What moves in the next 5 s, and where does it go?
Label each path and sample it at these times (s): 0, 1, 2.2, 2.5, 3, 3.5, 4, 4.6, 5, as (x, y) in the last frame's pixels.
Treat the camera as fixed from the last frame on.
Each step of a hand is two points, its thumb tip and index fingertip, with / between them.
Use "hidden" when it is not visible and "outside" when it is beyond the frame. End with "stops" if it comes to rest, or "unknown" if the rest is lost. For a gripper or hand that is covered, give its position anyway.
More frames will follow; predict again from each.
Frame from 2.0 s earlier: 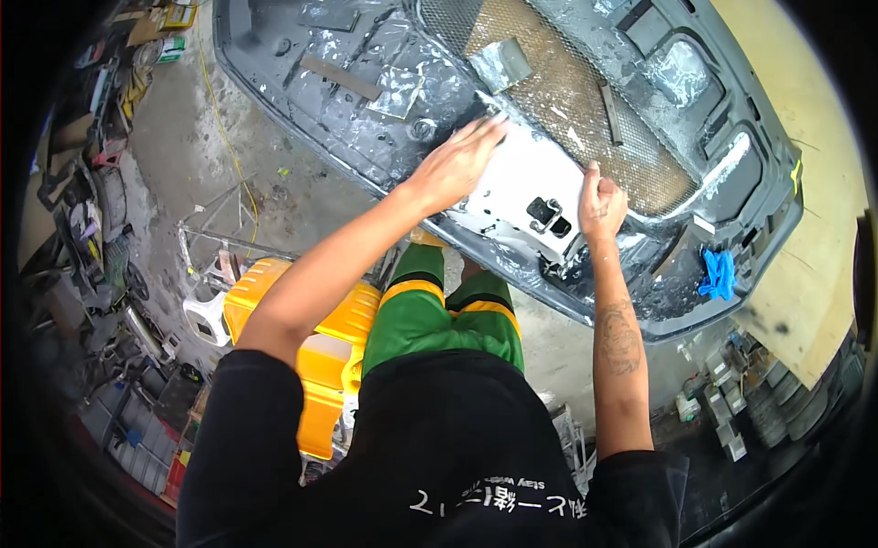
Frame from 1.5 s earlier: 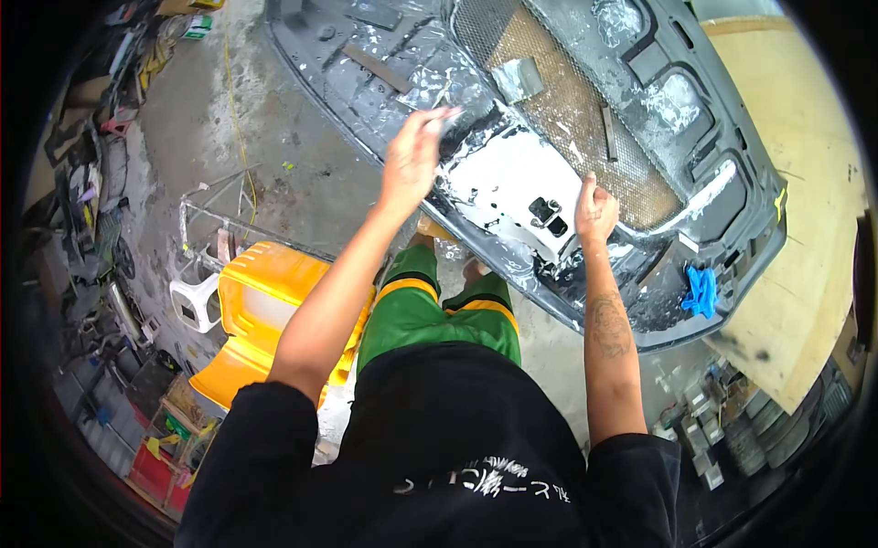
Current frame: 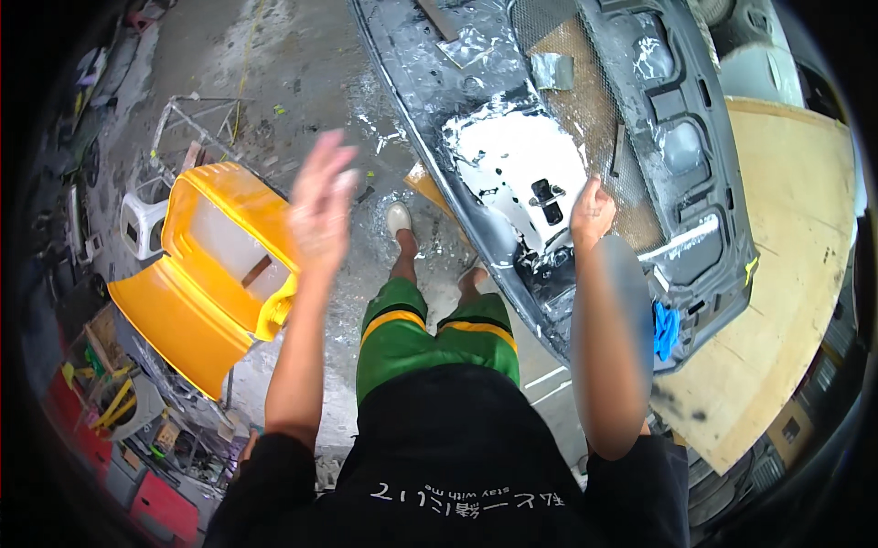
left hand: (348, 174)/(348, 145) (508, 192)/(505, 169) (449, 155)/(456, 135) (479, 165)/(490, 143) (515, 138)/(535, 120) (495, 160)/(513, 140) (538, 154)/(559, 139) (453, 199)/(476, 183) (225, 250)/(229, 240)

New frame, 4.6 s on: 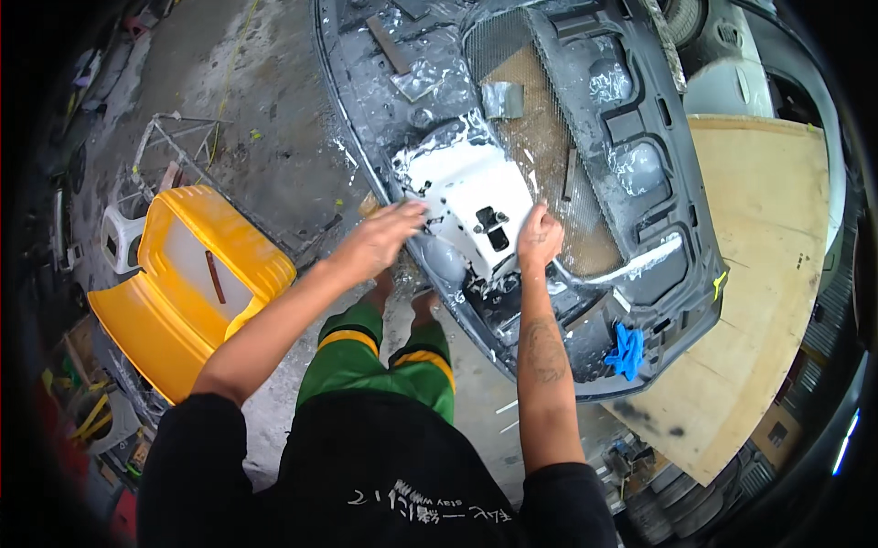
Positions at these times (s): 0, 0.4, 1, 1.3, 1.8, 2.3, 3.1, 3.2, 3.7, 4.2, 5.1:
dark grey folded sandpaper pad: hidden (212, 273) (187, 268) (207, 266) (461, 188) (388, 195) (417, 187) (429, 183) (457, 183) (457, 187) (471, 175)
left hand: (402, 228)/(423, 212) (196, 271)/(200, 261) (215, 251)/(219, 249) (200, 260)/(201, 246) (466, 172)/(467, 168) (408, 194)/(393, 193) (429, 197)/(421, 188) (439, 192)/(431, 182) (476, 187)/(476, 178) (474, 194)/(472, 184) (488, 183)/(482, 173)
right hand: (541, 197)/(532, 219) (546, 196)/(538, 216) (538, 189)/(528, 207) (545, 194)/(536, 211) (508, 188)/(520, 190) (532, 190)/(524, 196) (510, 199)/(527, 201) (508, 199)/(526, 203) (533, 195)/(529, 203) stops

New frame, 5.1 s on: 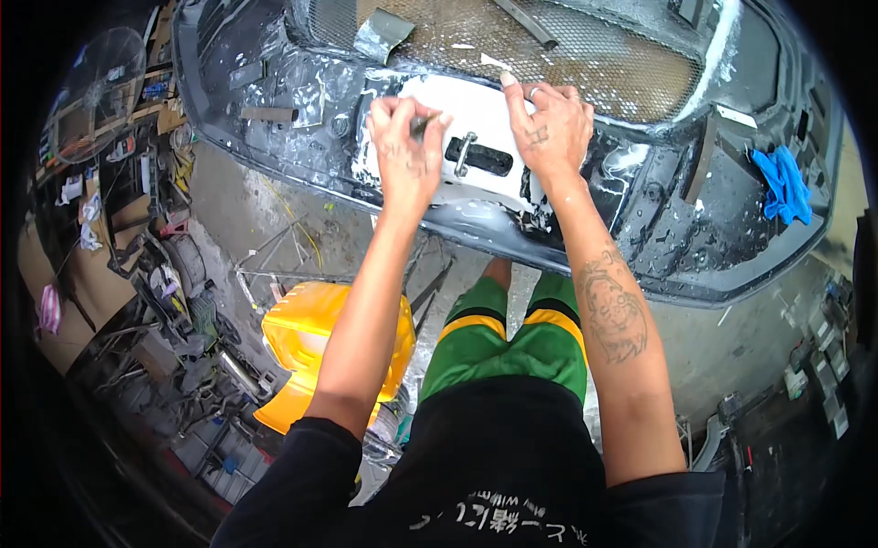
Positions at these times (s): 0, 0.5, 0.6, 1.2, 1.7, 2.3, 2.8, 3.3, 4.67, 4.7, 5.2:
dark grey folded sandpaper pad: (420, 126) (428, 130) (424, 139) (423, 116) (425, 109) (431, 137) (430, 133) (423, 125) (430, 136) (429, 126) (427, 117)
left hand: (444, 115)/(427, 113) (446, 114)/(437, 112) (444, 127)/(436, 127) (439, 107)/(433, 106) (439, 99)/(434, 97) (442, 130)/(440, 127) (442, 126)/(442, 123) (441, 118)/(437, 115) (446, 120)/(440, 118) (446, 121)/(441, 119) (445, 111)/(439, 110)

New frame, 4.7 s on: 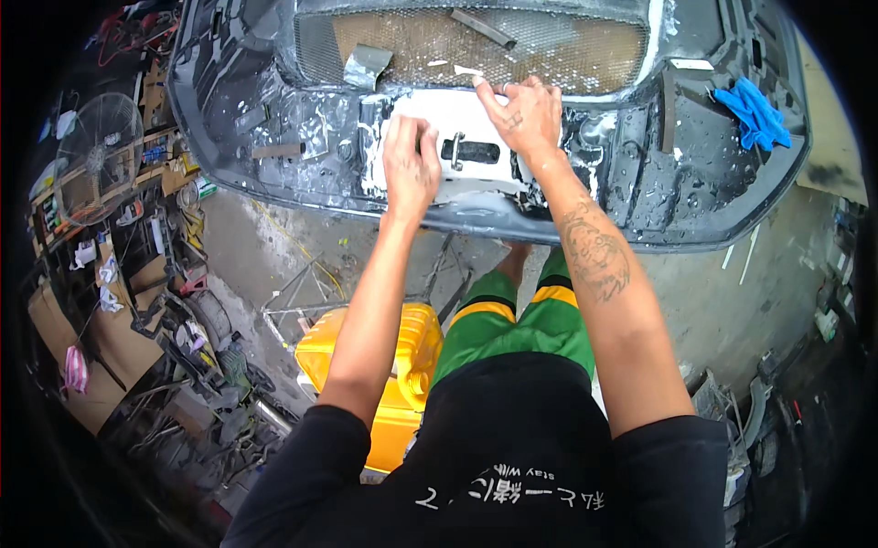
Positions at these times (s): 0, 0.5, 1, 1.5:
dark grey folded sandpaper pad: (420, 137) (417, 129) (424, 117) (421, 122)
left hand: (433, 129)/(428, 129) (430, 122)/(426, 122) (438, 109)/(433, 109) (436, 118)/(432, 116)

